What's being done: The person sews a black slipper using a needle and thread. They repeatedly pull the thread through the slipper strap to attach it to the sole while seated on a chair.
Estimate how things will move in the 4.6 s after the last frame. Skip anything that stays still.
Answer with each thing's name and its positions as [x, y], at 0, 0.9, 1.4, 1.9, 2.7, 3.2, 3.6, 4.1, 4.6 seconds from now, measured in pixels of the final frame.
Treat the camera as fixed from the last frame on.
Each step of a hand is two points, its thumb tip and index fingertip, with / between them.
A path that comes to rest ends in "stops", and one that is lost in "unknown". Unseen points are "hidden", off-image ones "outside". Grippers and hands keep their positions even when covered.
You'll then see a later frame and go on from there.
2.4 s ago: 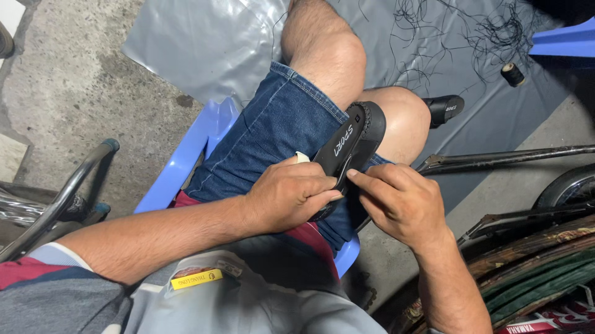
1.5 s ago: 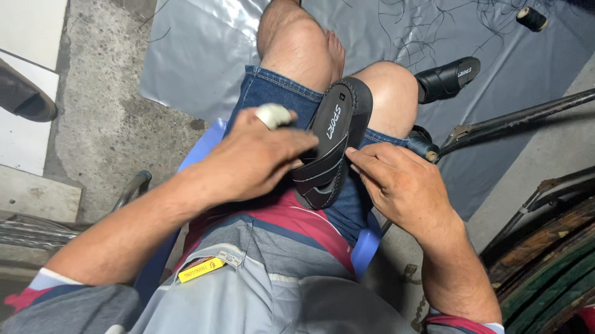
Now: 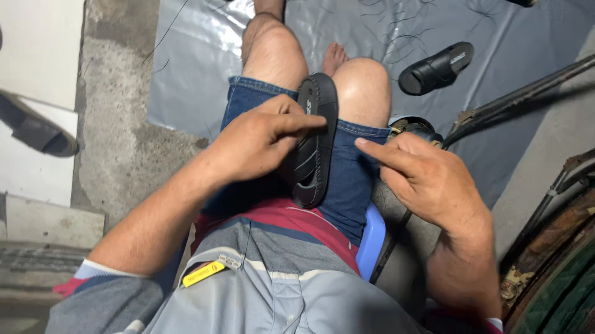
brass-collared sewing awl needle: hidden [343, 166] [458, 158] [358, 148] [367, 163] [315, 145] stops
black sewing thread: hidden [324, 155] [328, 151] [204, 111] hidden hidden hidden hidden hidden
left hand: [293, 137]/[325, 122] [315, 170]/[316, 167] [293, 155]/[305, 123] [192, 115]/[208, 140] [240, 113]/[247, 125] [301, 162]/[307, 128] [298, 155]/[297, 151] [300, 158]/[307, 152] [292, 154]/[300, 146]
right hand: [389, 166]/[360, 143] [333, 164]/[336, 157] [444, 130]/[445, 118] [338, 137]/[336, 132] [344, 164]/[344, 139] [337, 152]/[320, 143] [338, 157]/[317, 146] [321, 153]/[319, 149] [321, 152]/[314, 143]

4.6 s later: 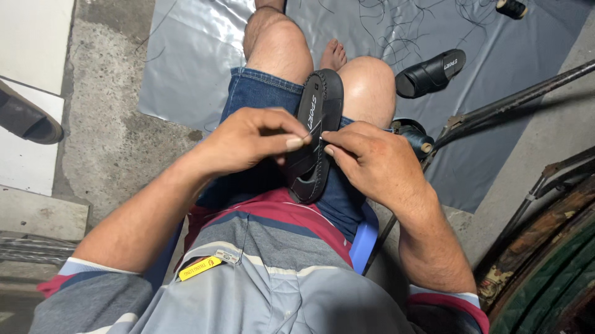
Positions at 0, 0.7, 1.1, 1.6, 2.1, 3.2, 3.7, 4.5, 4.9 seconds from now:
brass-collared sewing awl needle: [322, 138] [356, 141] [376, 143] [345, 151] [547, 170] [355, 152] [339, 144] [324, 134] hidden
left hand: [300, 146]/[309, 139] [316, 146]/[341, 121] [329, 140]/[328, 137] [315, 156]/[321, 150] [290, 158]/[299, 143] [307, 129]/[315, 117] [274, 122]/[280, 105] [307, 139]/[306, 137] [316, 153]/[321, 142]
right hand: [329, 146]/[322, 136] [387, 157]/[362, 130] [350, 146]/[356, 112] [335, 156]/[340, 141] [591, 141]/outside [339, 135]/[333, 131] [360, 160]/[343, 144] [349, 142]/[329, 134] [348, 151]/[331, 139]

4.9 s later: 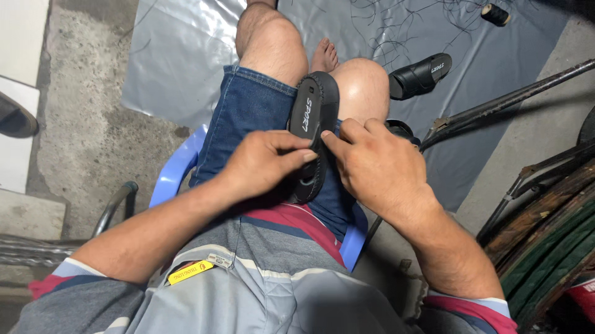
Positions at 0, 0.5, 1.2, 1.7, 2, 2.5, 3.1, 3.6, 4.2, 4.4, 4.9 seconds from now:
black SPORT slipper: [312, 134] [309, 120] [303, 132] [309, 135] [311, 136] [316, 136] [316, 135] [311, 141] stops
brass-collared sewing awl needle: hidden hidden hidden hidden hidden [363, 151] [345, 145] [354, 145] [367, 144] [369, 144] [366, 152]
black sewing thread: hidden hidden hidden hidden hidden hidden [322, 129] [321, 141] [333, 144] [207, 104] [175, 75]
left hand: [310, 155]/[315, 145] [312, 156]/[319, 143] [280, 149]/[287, 144] [295, 134]/[303, 124] [285, 146]/[327, 122] [332, 153]/[336, 143] [317, 157]/[321, 151] [304, 156]/[308, 154] [279, 144]/[278, 146] [197, 112]/[218, 135] [303, 127]/[306, 111]
right hand: [343, 154]/[326, 142] [335, 145]/[324, 136] [328, 143]/[318, 134] [327, 147]/[319, 137] [337, 155]/[323, 137] [375, 165]/[358, 134] [337, 143]/[342, 142] [442, 161]/[446, 154] [347, 135]/[346, 128] [345, 134]/[345, 128] [342, 138]/[337, 132]

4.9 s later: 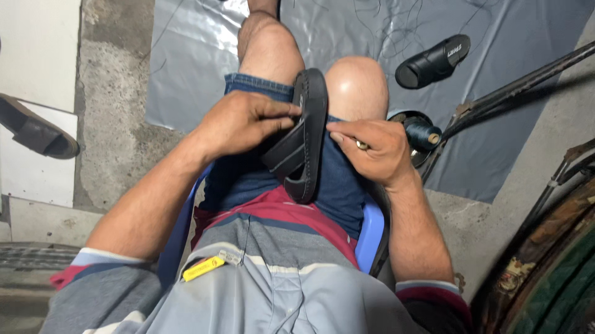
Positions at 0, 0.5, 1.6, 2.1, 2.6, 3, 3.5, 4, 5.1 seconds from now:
black SPORT slipper: [302, 135] [299, 144] [303, 136] [305, 141] [303, 149] [301, 141] [306, 152] [308, 151] [309, 147]
brass-collared sewing awl needle: [360, 144] [376, 139] hidden hidden hidden [312, 136] [343, 143] [376, 151] [341, 140]
black sewing thread: [170, 89] [154, 73] hidden hidden hidden hidden hidden hidden [317, 130]
left hand: [295, 125]/[299, 110] [173, 88]/[162, 92] [297, 148]/[294, 141] [303, 149]/[301, 143] [266, 149]/[283, 130] [288, 133]/[289, 114] [281, 144]/[311, 128] [318, 142]/[320, 135] [301, 158]/[307, 158]
right hand: [334, 132]/[328, 127] [374, 138]/[364, 120] [330, 151]/[311, 138] [314, 146]/[318, 139] [316, 148]/[312, 137] [316, 146]/[308, 134] [365, 154]/[335, 127] [352, 168]/[351, 119] [326, 149]/[329, 141]

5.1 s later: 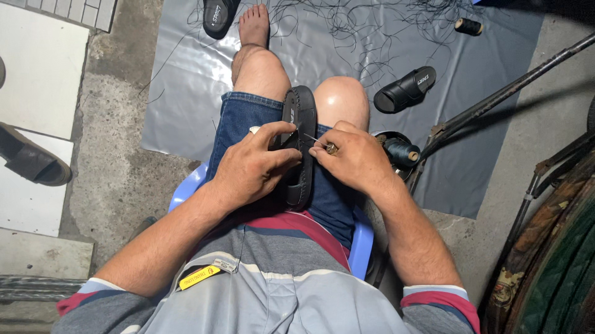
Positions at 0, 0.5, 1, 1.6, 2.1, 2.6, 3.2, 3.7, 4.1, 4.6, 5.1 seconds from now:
black SPORT slipper: [299, 148] [293, 151] [291, 147] [291, 148] [290, 143] [293, 142] [292, 140] [288, 128] [281, 131] [285, 130] [291, 138]
brass-collared sewing awl needle: [327, 146] [468, 128] [332, 139] [330, 146] [310, 136] [301, 134] hidden hidden hidden hidden hidden
black sewing thread: [306, 135] [261, 119] [192, 94] hidden hidden hidden hidden hidden hidden hidden hidden
left hand: [293, 158]/[299, 158] [266, 149]/[279, 135] [187, 102]/[206, 120] [279, 133]/[287, 124] [265, 134]/[272, 108] [289, 147]/[288, 142] [292, 149]/[292, 143] [294, 147]/[296, 141] [279, 145]/[284, 140] [276, 140]/[283, 136] [277, 138]/[301, 121]
right hand: [315, 154]/[317, 148] [461, 112]/[473, 88] [313, 133]/[311, 128] [311, 138]/[305, 133] [331, 146]/[312, 133] [324, 137]/[307, 131] [319, 142]/[303, 136] [314, 138]/[303, 134] [302, 138]/[298, 132] [305, 136]/[299, 130] [322, 150]/[304, 133]

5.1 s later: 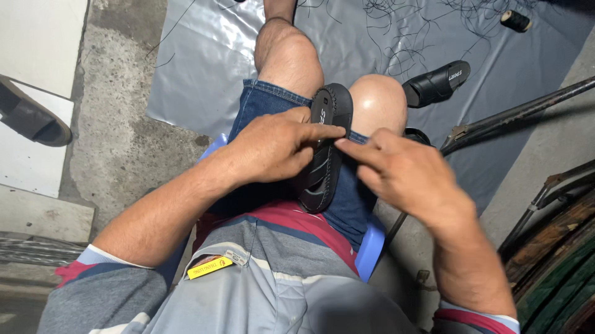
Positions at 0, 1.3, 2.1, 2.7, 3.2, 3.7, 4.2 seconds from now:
black SPORT slipper: [325, 148] [326, 161] [322, 151] [320, 150] [323, 156] [319, 151] [318, 134]
brass-collared sewing awl needle: hidden [358, 170] [373, 154] [369, 157] [356, 195] [338, 207] [450, 170]
black sewing thread: hidden [335, 157] [411, 142] [404, 138] [322, 109] [241, 80] [161, 51]
left hand: [310, 147]/[338, 130] [321, 180]/[324, 177] [297, 150]/[307, 161] [300, 140]/[328, 126] [327, 181]/[337, 142] [310, 185]/[318, 153] [144, 74]/[139, 85]
right hand: [359, 167]/[341, 144] [346, 174]/[350, 166] [357, 142]/[358, 140] [356, 140]/[354, 139] [335, 188]/[349, 171] [322, 200]/[334, 181] [454, 168]/[463, 148]

